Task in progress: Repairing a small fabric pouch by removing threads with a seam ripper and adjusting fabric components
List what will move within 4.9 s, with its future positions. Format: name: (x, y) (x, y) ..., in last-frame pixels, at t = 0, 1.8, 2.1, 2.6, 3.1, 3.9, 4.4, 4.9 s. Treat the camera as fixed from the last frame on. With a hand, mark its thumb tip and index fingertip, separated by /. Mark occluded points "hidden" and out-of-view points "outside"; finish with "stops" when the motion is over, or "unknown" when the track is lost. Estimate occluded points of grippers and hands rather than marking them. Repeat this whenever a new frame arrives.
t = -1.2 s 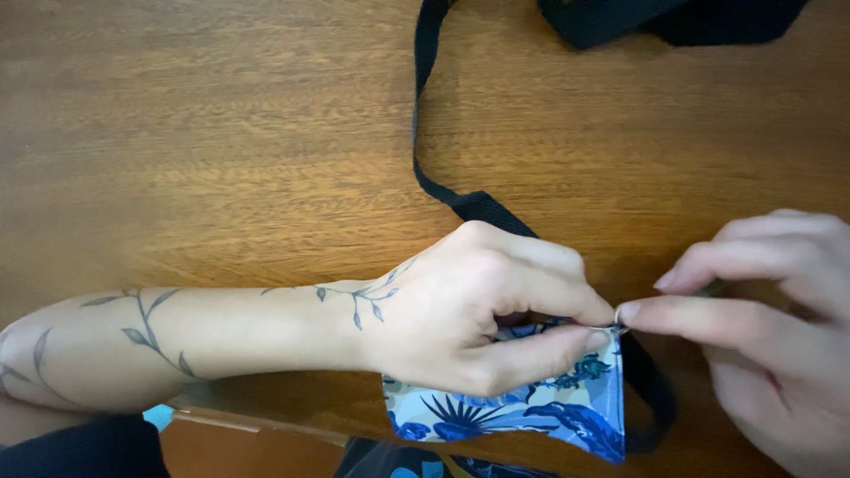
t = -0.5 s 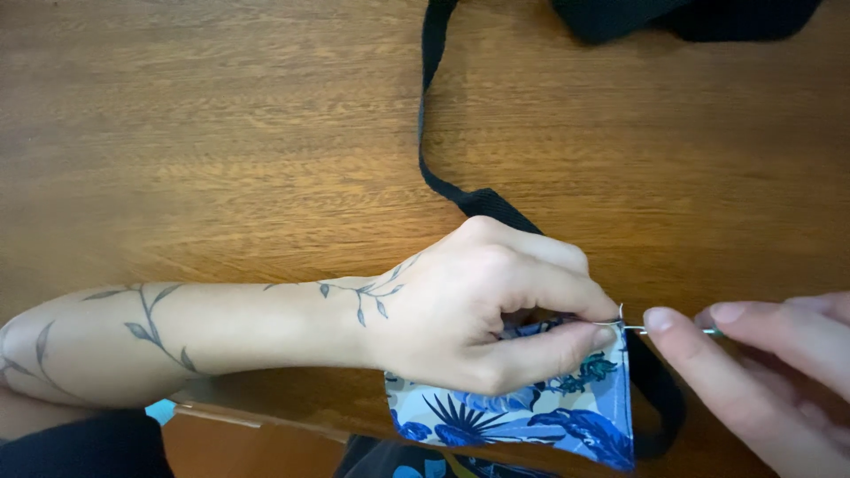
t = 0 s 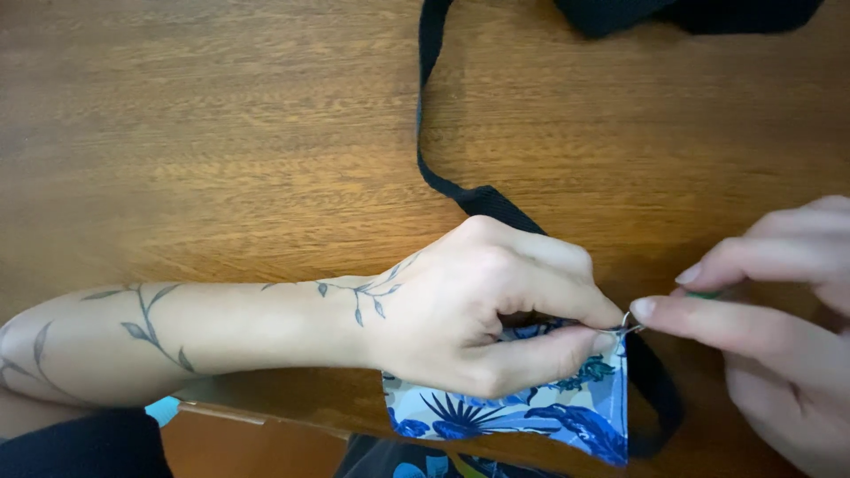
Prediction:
blue floral fabric pouch with black back and strap: (515, 402) (535, 400) (536, 401) (541, 402) (538, 393) (757, 431) hidden hidden
green-handled seam ripper: (707, 295) (759, 346) (749, 355) (730, 362) (717, 348) hidden hidden hidden
left hand: (606, 338)/(618, 340) (621, 336)/(615, 340) (618, 335)/(611, 339) (618, 337)/(607, 342) (612, 323)/(602, 329) outside unknown
right hand: (726, 284)/(641, 302) (754, 358)/(696, 340) (752, 376)/(690, 350) (738, 392)/(673, 347) (701, 398)/(656, 332) unknown

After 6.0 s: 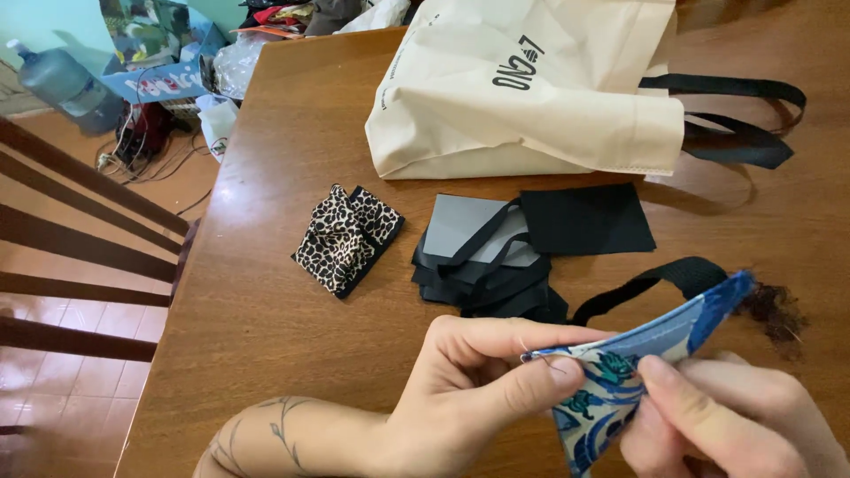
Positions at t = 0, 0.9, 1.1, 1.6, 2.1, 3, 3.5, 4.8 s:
blue floral fabric pouch with black back and strap: (618, 374) (621, 381) (619, 389) (622, 384) (628, 379) (625, 370) (606, 374) (597, 370)
left hand: (574, 376)/(607, 343) (580, 393)/(611, 346) (582, 395)/(621, 359) (566, 377)/(602, 352) (573, 374)/(613, 342) (559, 359)/(590, 342) (581, 381)/(597, 334) (566, 353)/(584, 330)
right hand: (650, 383)/(657, 349) (644, 388)/(644, 354) (649, 413)/(642, 348) (653, 393)/(669, 356) (656, 390)/(668, 353) (652, 385)/(662, 346) (646, 378)/(634, 352) (655, 371)/(665, 342)

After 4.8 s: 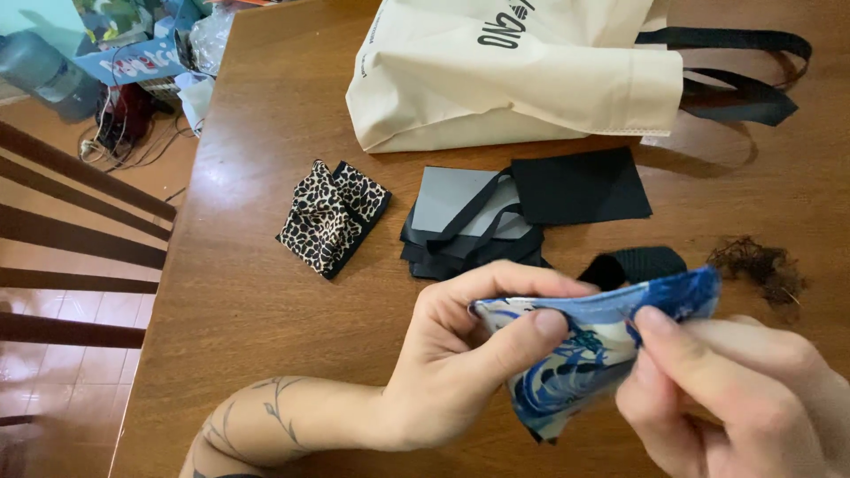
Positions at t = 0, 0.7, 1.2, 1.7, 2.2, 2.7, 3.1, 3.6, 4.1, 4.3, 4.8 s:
blue floral fabric pouch with black back and strap: (591, 343) (589, 348) (588, 352) (587, 346) (584, 334) (591, 322) (584, 338) (590, 354) (598, 393) (593, 400) (605, 382)
green-handled seam ripper: hidden hidden hidden hidden hidden (768, 450) (705, 416) (779, 337) (676, 325) (782, 255) (805, 275)
left hand: (557, 327)/(576, 302) (561, 330)/(588, 300) (561, 331)/(586, 304) (572, 340)/(595, 289) (567, 320)/(591, 285) (572, 325)/(596, 280) (591, 362)/(616, 280) (595, 339)/(614, 239) (606, 373)/(629, 259) (615, 369)/(640, 327) (627, 366)/(625, 353)
right hand: (652, 342)/(663, 312) (648, 331)/(652, 308) (652, 351)/(648, 300) (637, 354)/(636, 301) (743, 389)/(743, 418) (634, 395)/(653, 329) (675, 349)/(612, 324) (664, 345)/(640, 274) (650, 284)/(634, 288) (712, 234)/(720, 256) (753, 258)/(774, 223)

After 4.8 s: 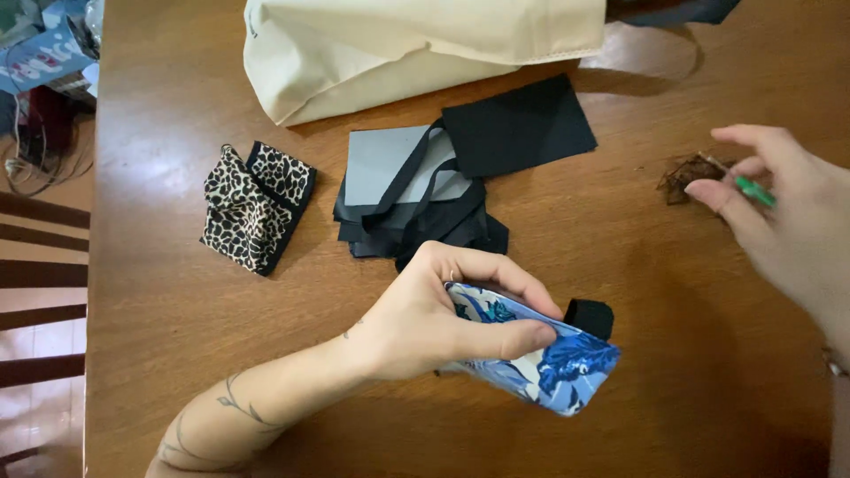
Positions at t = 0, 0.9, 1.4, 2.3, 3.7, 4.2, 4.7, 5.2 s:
blue floral fabric pouch with black back and strap: (531, 358) (556, 362) (549, 373) (548, 358) stops
left hand: (551, 338)/(552, 321) (540, 351)/(549, 327) (550, 359)/(545, 341) (544, 350)/(539, 333) (539, 345)/(529, 338) (545, 357)/(534, 346) (541, 342)/(533, 334) (536, 344)/(524, 335)
right hand: (698, 180)/(718, 137) (646, 360)/(621, 325) (612, 365)/(604, 315) (635, 336)/(609, 302) (631, 342)/(617, 303) (619, 341)/(606, 305) (721, 346)/(769, 365) (637, 335)/(627, 293)

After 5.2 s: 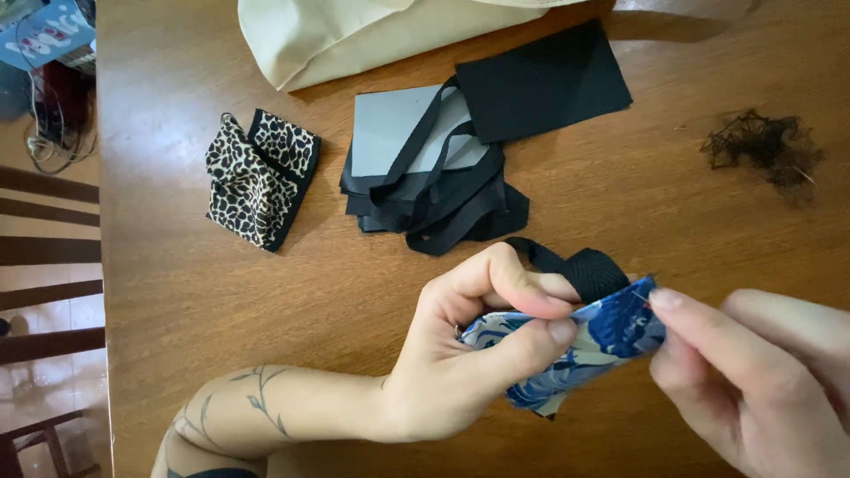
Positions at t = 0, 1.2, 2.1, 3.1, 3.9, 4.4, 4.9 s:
blue floral fabric pouch with black back and strap: (568, 348) (576, 343) (586, 338) (584, 382) (608, 383) (520, 370) (523, 340)
green-handled seam ripper: hidden hidden (841, 131) (690, 348) (776, 253) (783, 265) (781, 232)
left hand: (563, 333)/(548, 322) (569, 324)/(567, 297) (593, 327)/(588, 270) (602, 362)/(632, 300) (605, 333)/(576, 353) (581, 321)/(542, 334) (576, 284)/(542, 303)
right hand: (680, 320)/(671, 273) (744, 279)/(755, 259) (778, 125)/(776, 128) (613, 319)/(599, 313) (692, 228)/(690, 255) (713, 204)/(699, 259) (700, 200)/(673, 208)

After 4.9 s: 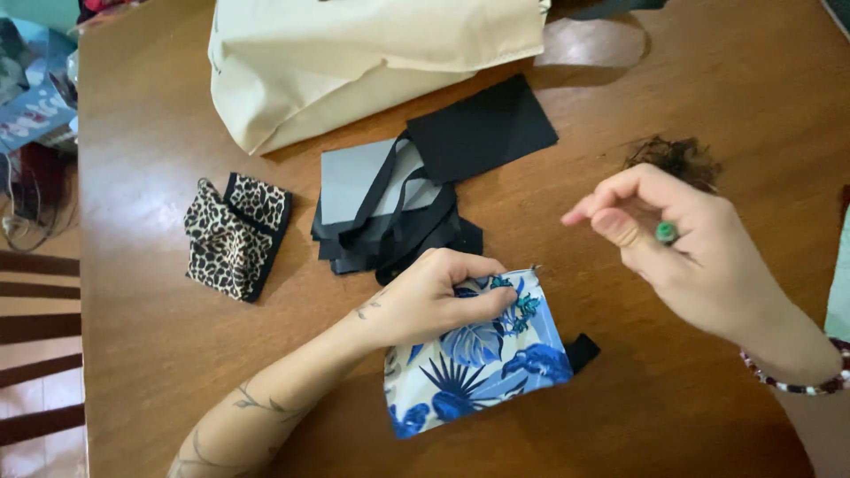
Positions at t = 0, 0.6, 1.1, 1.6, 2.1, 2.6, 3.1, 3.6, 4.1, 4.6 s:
blue floral fabric pouch with black back and strap: (478, 352) (528, 346) (525, 370) (537, 331) (531, 306) (530, 308) (535, 307) (531, 303) stops
green-handled seam ripper: (665, 232) (645, 327) (704, 270) (556, 301) (556, 308) (557, 309) (565, 302) (588, 305) (585, 301) (571, 305)
left hand: (516, 296)/(492, 316) (542, 421)/(559, 341) (545, 338)/(534, 332) (523, 290)/(531, 283) (512, 287)/(531, 277) (512, 288)/(530, 274) (512, 286)/(533, 274) (511, 285)/(534, 259) (511, 289)/(533, 259) (514, 278)/(535, 267)
right hand: (602, 213)/(585, 222) (613, 281)/(574, 299) (600, 260)/(577, 250) (550, 316)/(540, 275) (549, 313)/(543, 296) (547, 312)/(546, 298) (567, 317)/(563, 286) (578, 303)/(569, 281) (573, 298)/(567, 281) (560, 302)/(555, 279)

